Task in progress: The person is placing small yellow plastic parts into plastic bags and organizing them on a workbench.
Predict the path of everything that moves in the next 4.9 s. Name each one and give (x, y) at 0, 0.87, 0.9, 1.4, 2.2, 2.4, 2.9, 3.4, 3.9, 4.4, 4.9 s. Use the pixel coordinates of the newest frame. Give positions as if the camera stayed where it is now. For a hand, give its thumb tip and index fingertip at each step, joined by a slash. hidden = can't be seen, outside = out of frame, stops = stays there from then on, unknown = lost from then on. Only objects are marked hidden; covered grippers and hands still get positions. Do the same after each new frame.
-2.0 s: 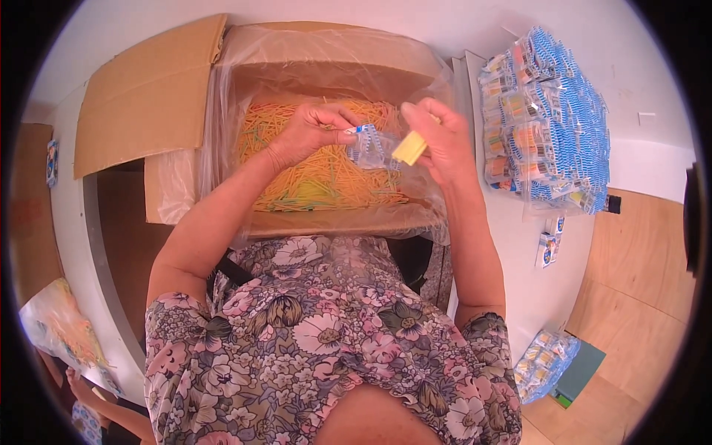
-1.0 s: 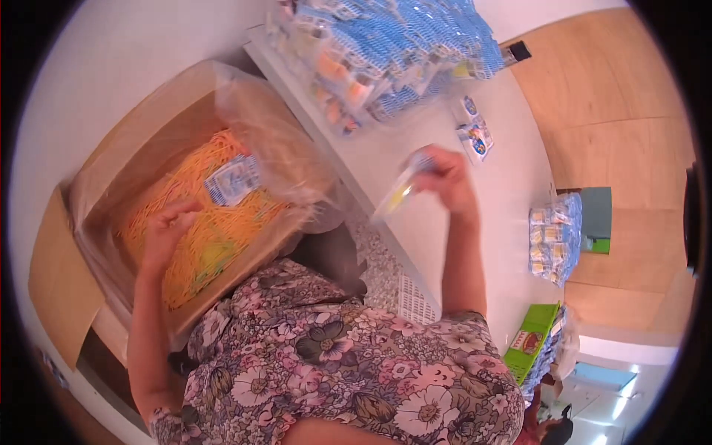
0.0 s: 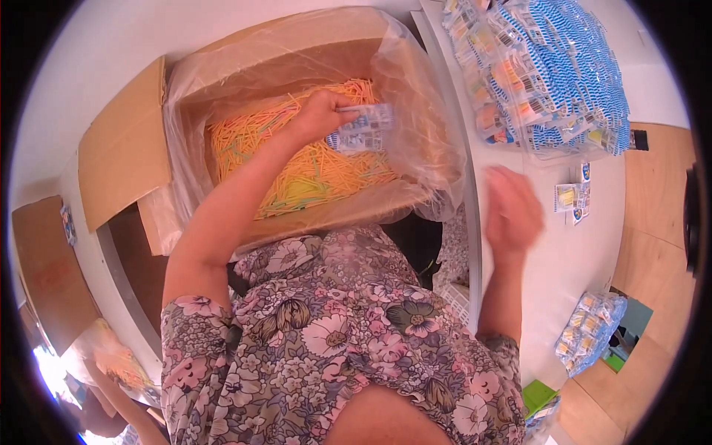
small blue-striped plastic bag: (367, 117) (285, 83) (284, 82) (273, 82) (334, 157) (337, 152) (341, 139) (334, 136) (341, 134) stops
bundle of yellow plastic sticks: hidden hidden hidden hidden (320, 118) (319, 112) (364, 104) (380, 157) (376, 129) (349, 117) (337, 140)
left hand: (349, 119)/(353, 110) (269, 91)/(273, 87) (269, 90)/(273, 87) (263, 90)/(267, 85) (317, 161)/(324, 151) (321, 155)/(327, 145) (328, 152)/(337, 141) (314, 132)/(325, 129) (314, 138)/(317, 133) (319, 151)/(326, 142) (313, 139)/(323, 132)
right hand: (491, 181)/(498, 167) (307, 186)/(309, 188) (307, 187)/(308, 188) (309, 179)/(306, 177) (312, 123)/(311, 118) (318, 121)/(321, 116) (341, 111)/(348, 111) (366, 146)/(375, 147) (356, 103)/(369, 109) (335, 97)/(347, 103) (319, 110)/(323, 98)

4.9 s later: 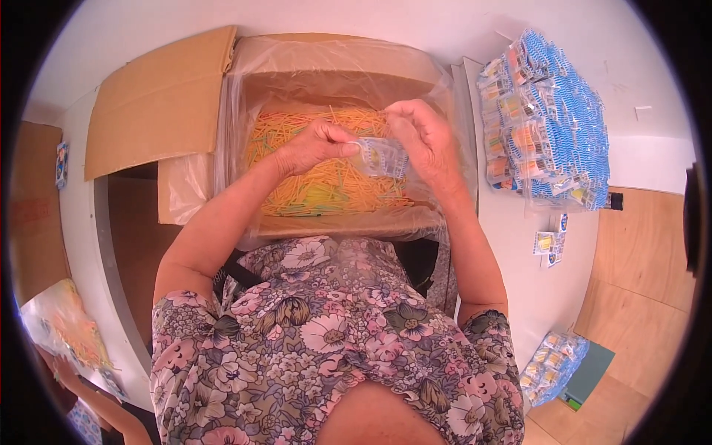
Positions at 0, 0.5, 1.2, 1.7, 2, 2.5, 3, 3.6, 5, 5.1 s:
small blue-striped plastic bag: (380, 158) (461, 235) (543, 244) stops
small blue-striped plastic bag: (377, 155) (377, 155) (385, 158) (394, 149) (387, 154) (345, 101) (340, 79) (334, 78) (364, 152) (366, 147)
small blue-striped plastic bag: hidden hidden hidden hidden hidden (380, 143) (357, 147) (357, 147) hidden hidden
bundle of yellow plastic sticks: (375, 159) (464, 237) hidden hidden hidden hidden hidden hidden hidden hidden
bundle of yellow plastic sticks: hidden hidden hidden hidden hidden hidden hidden hidden (389, 188) (382, 203)
left hand: (355, 152)/(363, 150) (334, 156)/(339, 152) (379, 155)/(385, 142) (386, 147)/(389, 141) (382, 147)/(389, 146) (338, 97)/(342, 104) (332, 79)/(339, 80) (329, 77)/(335, 76) (360, 157)/(367, 155) (359, 148)/(367, 143)
right hand: (386, 129)/(387, 121) (484, 230)/(485, 220) (549, 255)/(560, 247) (498, 228)/(501, 220) (400, 160)/(404, 148) (396, 147)/(396, 147) (324, 194)/(324, 195) (320, 198)/(319, 195) (380, 158)/(384, 160) (375, 182)/(380, 182)

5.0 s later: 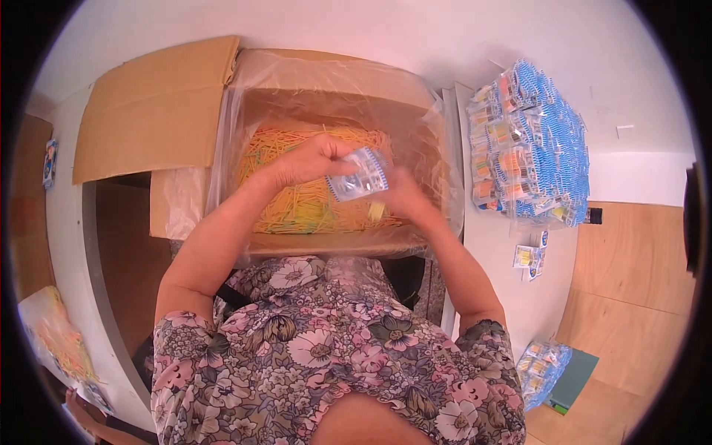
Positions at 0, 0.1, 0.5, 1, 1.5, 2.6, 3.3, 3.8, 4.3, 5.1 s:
small blue-striped plastic bag: (357, 175) (359, 170) (367, 173) (366, 176) (380, 178) (525, 252) stops
small blue-striped plastic bag: hidden hidden hidden hidden hidden (374, 163) (281, 84) (286, 80) (282, 81) (298, 172)
bundle of yellow plastic sticks: (377, 208) (369, 223) (406, 169) (381, 150) (371, 185) hidden hidden hidden hidden hidden
bundle of orange plastic sticks: hidden hidden hidden hidden hidden hidden hidden hidden (305, 148) (346, 106)
left hand: (352, 179)/(358, 177) (352, 170)/(358, 166) (349, 172)/(353, 168) (349, 175)/(355, 170) (347, 172)/(350, 171) (368, 164)/(371, 153) (278, 80)/(286, 74) (280, 77)/(285, 73) (277, 77)/(284, 76) (301, 151)/(307, 151)
right hand: (369, 179)/(372, 181) (363, 202)/(367, 202) (396, 146)/(401, 156) (370, 142)/(379, 149) (390, 189)/(397, 173) (518, 256)/(529, 248) (310, 155)/(309, 149) (303, 148)/(299, 142) (300, 130)/(297, 138) (338, 102)/(326, 114)

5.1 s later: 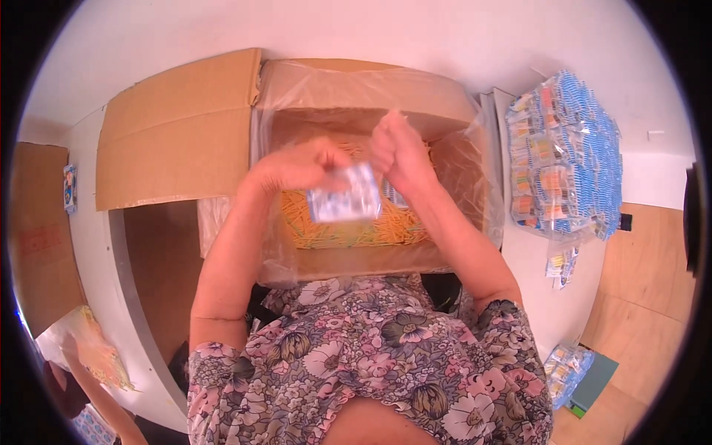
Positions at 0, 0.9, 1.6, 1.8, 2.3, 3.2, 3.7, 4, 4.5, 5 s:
small blue-striped plastic bag: (345, 195) (411, 212) (425, 204) (419, 187) (423, 194) (427, 197) (554, 268) (552, 260) (558, 263) (556, 266)
small blue-striped plastic bag: hidden hidden hidden hidden hidden hidden (430, 192) (414, 187) stops
bundle of orange plastic sticks: (393, 120) (432, 171) (442, 180) (439, 217) (472, 212) hidden hidden hidden hidden hidden
left hand: (346, 171)/(353, 170) (420, 220)/(431, 209) (425, 206)/(433, 203) (419, 190)/(430, 186) (417, 203)/(423, 198) (416, 201)/(420, 197) (410, 178)/(407, 174) (407, 183)/(407, 169) (407, 182)/(404, 172) (410, 175)/(413, 168)
right hand: (384, 116)/(372, 129) (439, 151)/(419, 136) (442, 167)/(446, 178) (438, 202)/(442, 206) (466, 182)/(472, 199) (449, 210)/(455, 199) (565, 272)/(570, 268) (562, 269)/(573, 266) (565, 274)/(574, 266) (545, 280)/(552, 277)

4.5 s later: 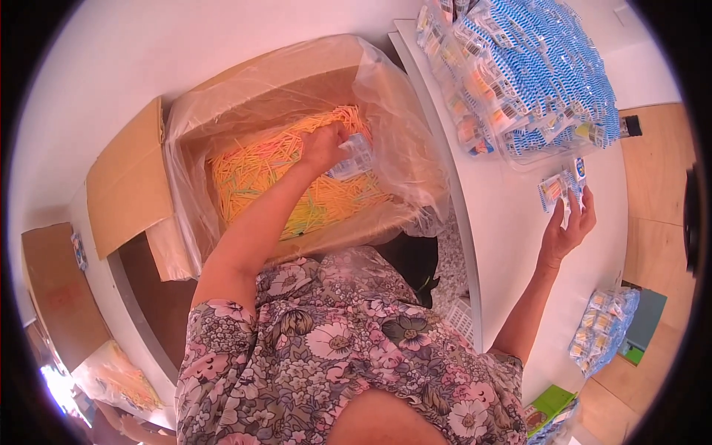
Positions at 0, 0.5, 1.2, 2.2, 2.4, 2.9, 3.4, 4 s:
small blue-striped plastic bag: (352, 154) (348, 151) (219, 105) (208, 91) (207, 92) (201, 98) (239, 122) (336, 178)
bundle of orange plastic sticks: hidden hidden hidden hidden hidden (264, 146) (295, 95) (318, 146)
left hand: (348, 154)/(340, 145) (343, 146)/(345, 138) (217, 113)/(223, 106) (202, 104)/(208, 97) (202, 101)/(209, 92) (199, 106)/(205, 98) (232, 125)/(242, 116) (321, 184)/(327, 177)
right hand: (565, 201)/(572, 189) (521, 217)/(524, 210) (294, 146)/(297, 144) (280, 214)/(274, 212) (275, 208)/(272, 206) (257, 155)/(256, 159) (270, 107)/(267, 107) (307, 144)/(301, 131)

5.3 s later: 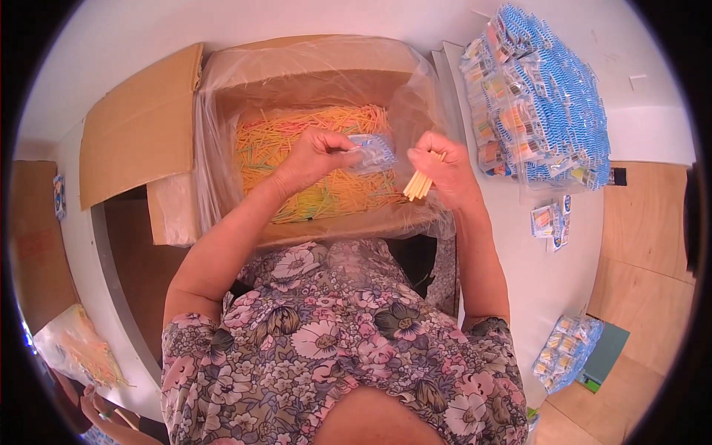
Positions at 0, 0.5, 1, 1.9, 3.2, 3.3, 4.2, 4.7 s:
small blue-striped plastic bag: (369, 152) (376, 160) (375, 165) (542, 225) (534, 226) stops
small blue-striped plastic bag: hidden hidden hidden (358, 151) (308, 64) (306, 63) (318, 136) (350, 153)
bundle of orange plastic sticks: (423, 179) (400, 153) hidden hidden hidden hidden hidden hidden
left hand: (358, 159)/(361, 158) (361, 173)/(369, 166) (360, 171)/(369, 164) (352, 153)/(354, 137) (292, 76)/(295, 70) (290, 75)/(295, 71) (306, 136)/(313, 132) (332, 147)/(342, 139)
right hand: (413, 154)/(421, 164) (394, 129)/(403, 141) (385, 178)/(391, 160) (560, 227)/(569, 226) (280, 197)/(278, 197) (280, 198)/(278, 198) (315, 111)/(314, 115) (326, 120)/(325, 108)

